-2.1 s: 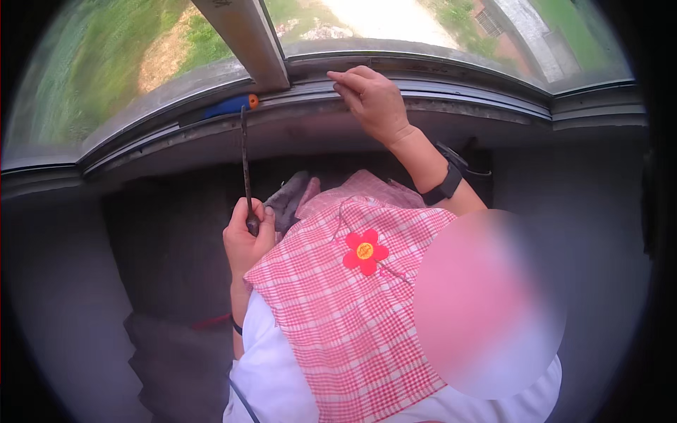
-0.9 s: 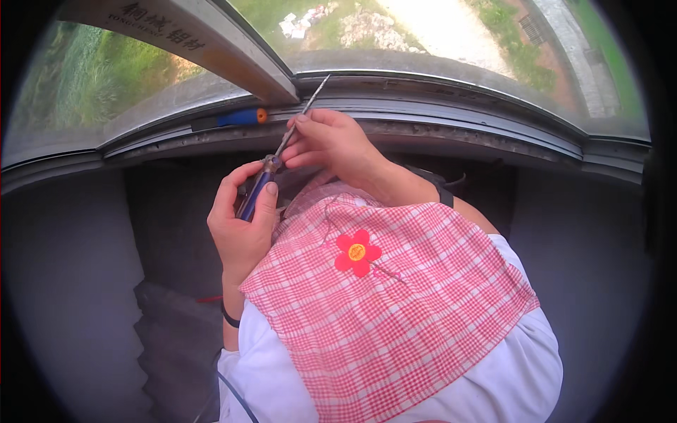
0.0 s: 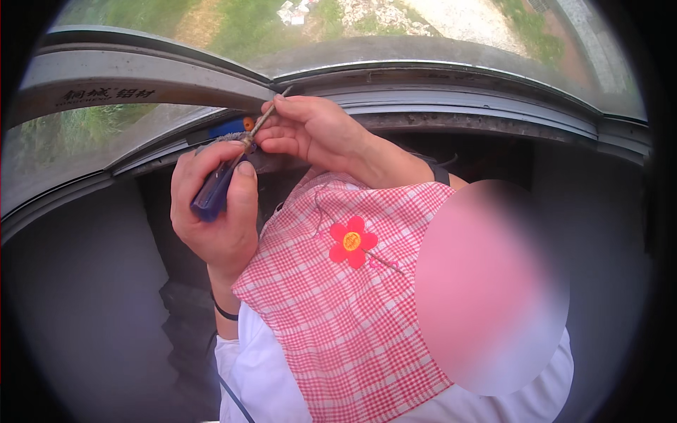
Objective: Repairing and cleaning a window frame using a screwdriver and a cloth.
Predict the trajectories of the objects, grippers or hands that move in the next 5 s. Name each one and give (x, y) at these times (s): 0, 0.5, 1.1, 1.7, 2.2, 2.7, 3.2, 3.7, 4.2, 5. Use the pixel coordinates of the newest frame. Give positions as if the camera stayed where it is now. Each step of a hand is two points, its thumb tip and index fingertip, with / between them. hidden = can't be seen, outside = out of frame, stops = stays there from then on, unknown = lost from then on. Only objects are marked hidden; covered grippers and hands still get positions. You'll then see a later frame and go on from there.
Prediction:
screwdriver with translucent purple handle: (245, 142) (259, 150) (264, 167) (266, 165) (270, 168) (263, 167) (256, 151) (246, 178) (245, 178) (233, 176)
gray cleaning cloth: (257, 161) (250, 155) (258, 173) (251, 176) (257, 175) (285, 178) (283, 184) (279, 178) (269, 192) (255, 182)
left hand: (244, 165)/(235, 149) (259, 180)/(249, 161) (269, 196)/(263, 179) (273, 195)/(268, 180) (278, 194)/(273, 180) (273, 174)/(266, 161) (263, 160)/(258, 153) (249, 199)/(246, 186) (242, 197)/(241, 183) (231, 192)/(226, 181)
right hand: (279, 98)/(264, 111) (283, 105)/(267, 119) (278, 115)/(264, 129) (272, 109)/(259, 124) (279, 117)/(266, 132) (273, 115)/(262, 130) (279, 104)/(269, 122) (305, 58)/(307, 65) (309, 38)/(315, 40) (327, 89)/(332, 88)

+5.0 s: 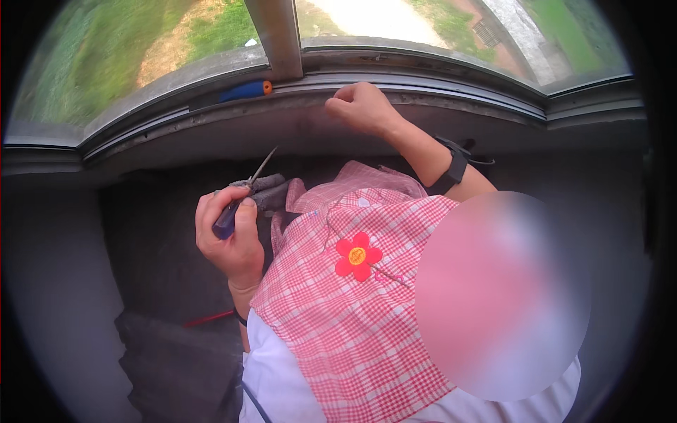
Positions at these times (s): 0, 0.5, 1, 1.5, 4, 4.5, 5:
screwdriver with translucent purple handle: (248, 187) (254, 184) (255, 187) hidden (262, 186) stops
right hand: (331, 109)/(334, 108) (356, 60)/(354, 65) (357, 63)/(356, 70) (359, 65)/(359, 70) (353, 59)/(356, 64) (354, 67)/(356, 68) (355, 64)/(357, 68)

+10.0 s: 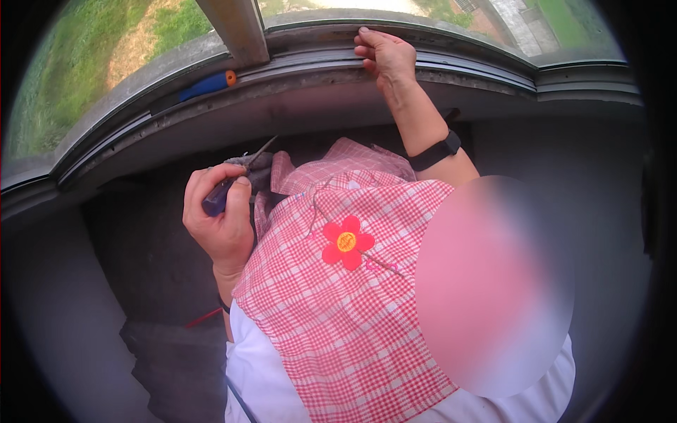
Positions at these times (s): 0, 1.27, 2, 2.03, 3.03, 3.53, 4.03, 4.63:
screwdriver with translucent purple handle: hidden hidden (245, 173) (244, 173) (233, 166) (234, 175) (242, 176) (245, 175)
gray cleaning cloth: hidden hidden (264, 170) (263, 170) (243, 163) (242, 174) (251, 176) (256, 175)
right hand: (361, 30)/(363, 33) (353, 27)/(353, 31) (336, 27)/(334, 29) (338, 27)/(336, 28) (333, 67)/(332, 78) (327, 68)/(328, 78) (332, 78)/(334, 85) (332, 75)/(333, 82)

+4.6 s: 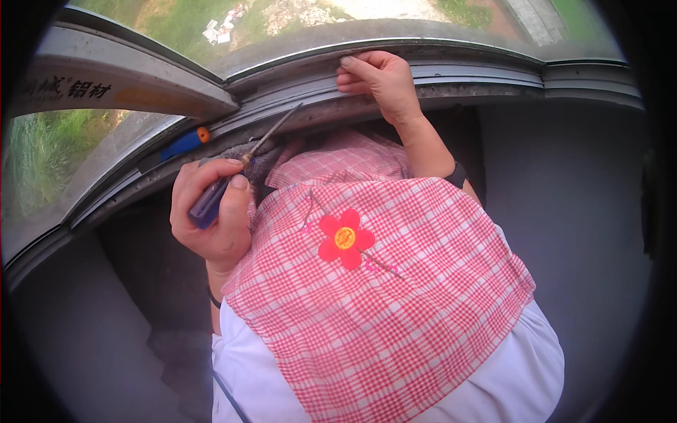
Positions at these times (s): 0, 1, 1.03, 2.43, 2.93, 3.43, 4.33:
screwdriver with translucent purple handle: (244, 161) (247, 158) (246, 158) (221, 140) (240, 144) (242, 143) (246, 154)
gray cleaning cloth: (258, 161) (261, 162) (261, 162) (238, 161) (257, 159) (253, 165) (258, 173)
left hand: (237, 182)/(232, 165) (240, 177)/(233, 163) (240, 177)/(232, 163) (205, 158)/(199, 145) (233, 163)/(223, 149) (234, 165)/(226, 149) (238, 172)/(230, 158)
right hand: (346, 56)/(344, 63) (343, 54)/(344, 61) (341, 53)/(343, 60) (329, 58)/(329, 55) (332, 54)/(331, 59) (328, 46)/(325, 50) (322, 38)/(325, 43)

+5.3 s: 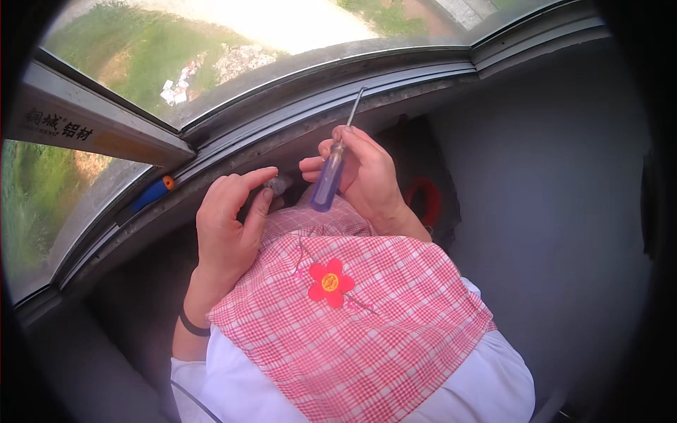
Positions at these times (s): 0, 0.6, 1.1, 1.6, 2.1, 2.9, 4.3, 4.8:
screwdriver with translucent purple handle: (338, 150) (271, 178) (272, 191) (273, 196) (273, 201) (281, 197) stops
gray cleaning cloth: (277, 190) (227, 224) (227, 208) (241, 212) (245, 213) (248, 207) stops
left hand: (275, 193)/(275, 173) (208, 156)/(216, 148) (203, 151)/(212, 155) (213, 162)/(220, 161) (220, 163)/(224, 163) (220, 158)/(227, 158) (225, 156)/(230, 158) (229, 160)/(235, 160)
right hand: (347, 129)/(334, 136) (276, 188)/(259, 153) (279, 202)/(259, 174) (279, 207)/(262, 179) (278, 211)/(259, 184) (283, 208)/(268, 180) stops

